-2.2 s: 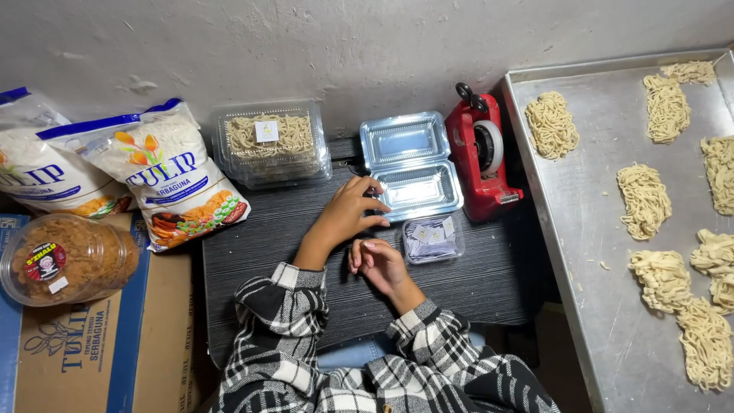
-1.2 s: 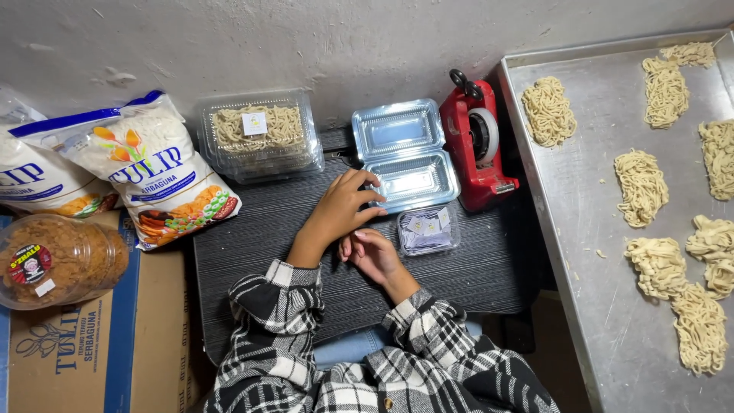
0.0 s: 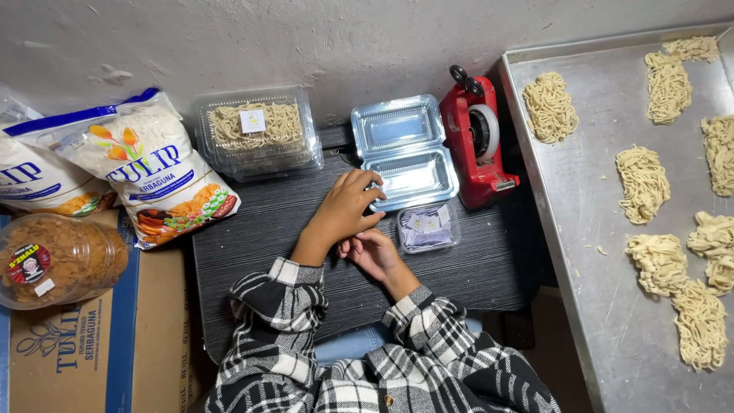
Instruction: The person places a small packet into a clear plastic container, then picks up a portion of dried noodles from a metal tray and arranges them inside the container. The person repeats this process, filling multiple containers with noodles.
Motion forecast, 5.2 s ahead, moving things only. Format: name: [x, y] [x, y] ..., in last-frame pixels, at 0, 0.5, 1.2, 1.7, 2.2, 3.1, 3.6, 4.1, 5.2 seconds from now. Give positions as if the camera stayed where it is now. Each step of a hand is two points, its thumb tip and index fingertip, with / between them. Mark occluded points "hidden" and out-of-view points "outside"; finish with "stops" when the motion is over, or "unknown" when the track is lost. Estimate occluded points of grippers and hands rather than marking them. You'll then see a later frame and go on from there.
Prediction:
small white paper label: hidden hidden [491, 223] [496, 224] [496, 222] [496, 227] [481, 224] [484, 229] [443, 235]
left hand: [381, 215]/[378, 202] [382, 206]/[379, 198] [383, 198]/[377, 192] [383, 211]/[377, 200] [384, 212]/[378, 202] [381, 218]/[378, 203] stops
right hand: [356, 231]/[363, 250] [364, 244]/[366, 246] [379, 240]/[376, 235] [498, 224]/[507, 225] [500, 224]/[507, 219] [488, 227]/[499, 222] [467, 232]/[480, 216] [475, 231]/[486, 223] [435, 235]/[438, 230]

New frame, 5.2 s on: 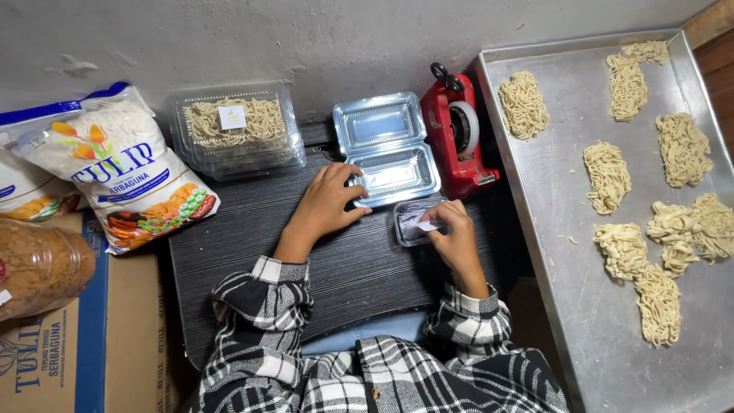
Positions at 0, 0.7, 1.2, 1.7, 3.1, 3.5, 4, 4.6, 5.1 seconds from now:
left hand: [365, 212]/[360, 199] [365, 211]/[360, 197] [370, 193]/[366, 186] [367, 179]/[363, 175] [346, 211]/[338, 196] [361, 215]/[358, 200] [361, 208]/[356, 201] [362, 216]/[358, 197] [362, 215]/[358, 198]
right hand: [419, 227]/[422, 222] [411, 225]/[407, 221] [398, 206]/[396, 192] [402, 191]/[400, 183] [402, 203]/[398, 192] [398, 202]/[399, 193] [400, 202]/[401, 194] [391, 197]/[390, 189] [390, 196]/[391, 189]

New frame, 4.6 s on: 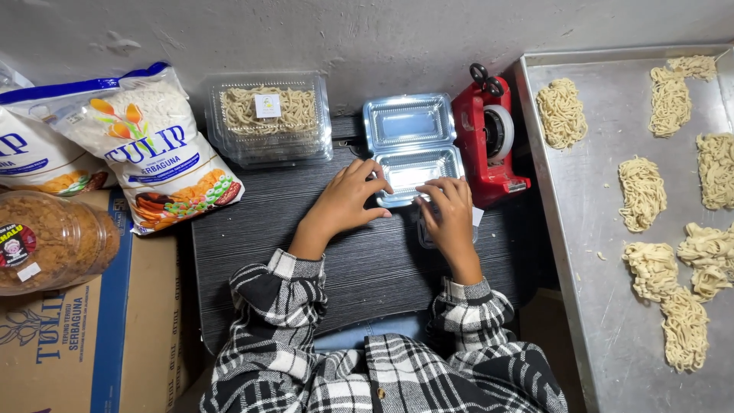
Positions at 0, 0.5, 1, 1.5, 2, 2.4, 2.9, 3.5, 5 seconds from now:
clear plastic clamshell container: [414, 150] [414, 150] [414, 150] [414, 150] [413, 149] [416, 150] [416, 149] [417, 152] [320, 221]
left hand: [387, 216]/[384, 197] [386, 214]/[384, 197] [385, 213]/[383, 196] [385, 212]/[384, 196] [384, 204]/[385, 197] [389, 198]/[387, 191] [390, 194]/[387, 186] [391, 203]/[387, 152] [291, 232]/[303, 215]
right hand: [417, 198]/[417, 190] [416, 198]/[417, 191] [416, 199]/[417, 191] [416, 199]/[418, 191] [410, 203]/[415, 190] [425, 200]/[423, 206] [417, 203]/[404, 199] [424, 202]/[422, 190] [369, 286]/[369, 275]

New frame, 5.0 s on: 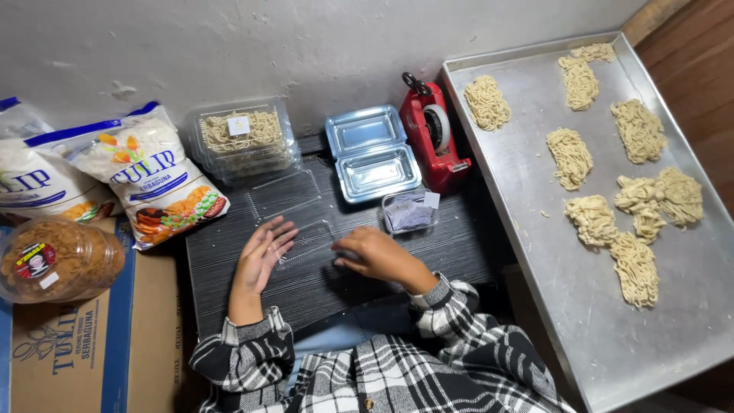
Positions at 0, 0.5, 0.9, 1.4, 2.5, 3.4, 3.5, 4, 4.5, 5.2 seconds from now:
portion of dried noodles: [591, 219] [591, 219] [591, 219] [591, 219] [520, 177] [520, 177] [521, 178] [525, 178] [528, 177] [520, 179]
portion of dried noodles: [634, 268] [634, 268] [634, 268] [641, 262] [604, 195] stops
right hand: [339, 263]/[338, 254] [381, 99]/[390, 73] [630, 218]/[654, 225] [621, 271]/[659, 245] [515, 194]/[529, 177] [530, 193]/[539, 168] [535, 189]/[537, 169] [541, 183]/[540, 161] [542, 179]/[540, 161] [517, 183]/[525, 168]

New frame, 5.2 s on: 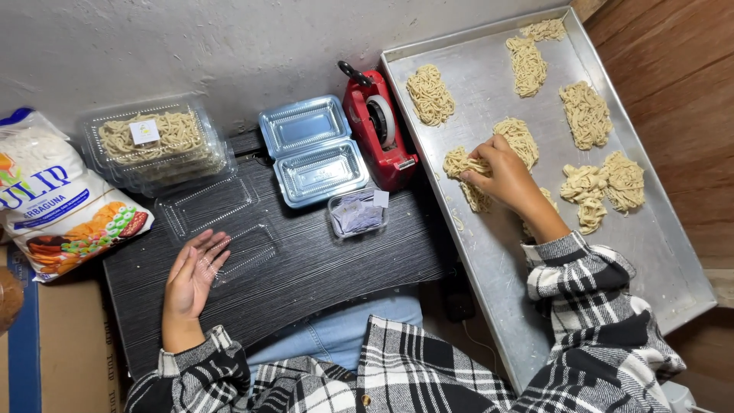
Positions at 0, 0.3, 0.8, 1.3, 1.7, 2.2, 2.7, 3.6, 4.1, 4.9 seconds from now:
portion of dried noodles: [468, 174] [485, 169] [467, 175] [464, 174] [463, 175] [468, 177] [470, 178] stops
right hand: [464, 180]/[472, 163] [488, 155]/[491, 144] [470, 176]/[482, 155] [458, 200]/[486, 181] [460, 203]/[483, 182] [475, 189]/[478, 184] [464, 185]/[473, 154] [481, 160]/[486, 149] [476, 170]/[481, 156] [487, 174]/[488, 151]

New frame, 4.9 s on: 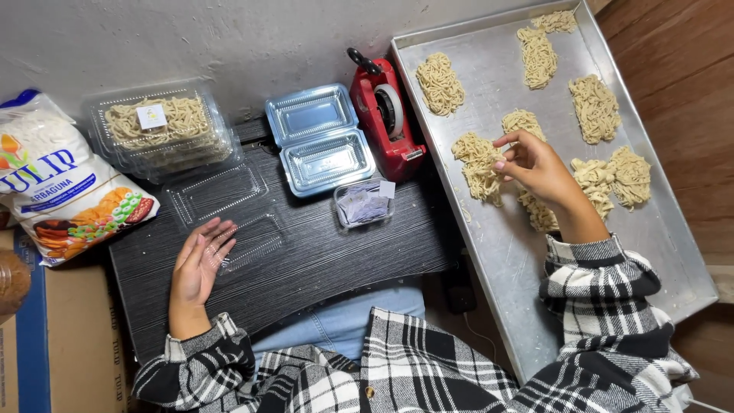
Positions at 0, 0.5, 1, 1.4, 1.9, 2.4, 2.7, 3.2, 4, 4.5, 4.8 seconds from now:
right hand: [495, 166]/[496, 143] [506, 144]/[512, 124] [522, 136]/[532, 115] [501, 146]/[508, 129] [461, 174]/[483, 142] [468, 177]/[481, 160] [478, 173]/[487, 159] [495, 153]/[497, 140] [468, 192]/[498, 174] [475, 188]/[494, 164] [493, 176]/[501, 169]

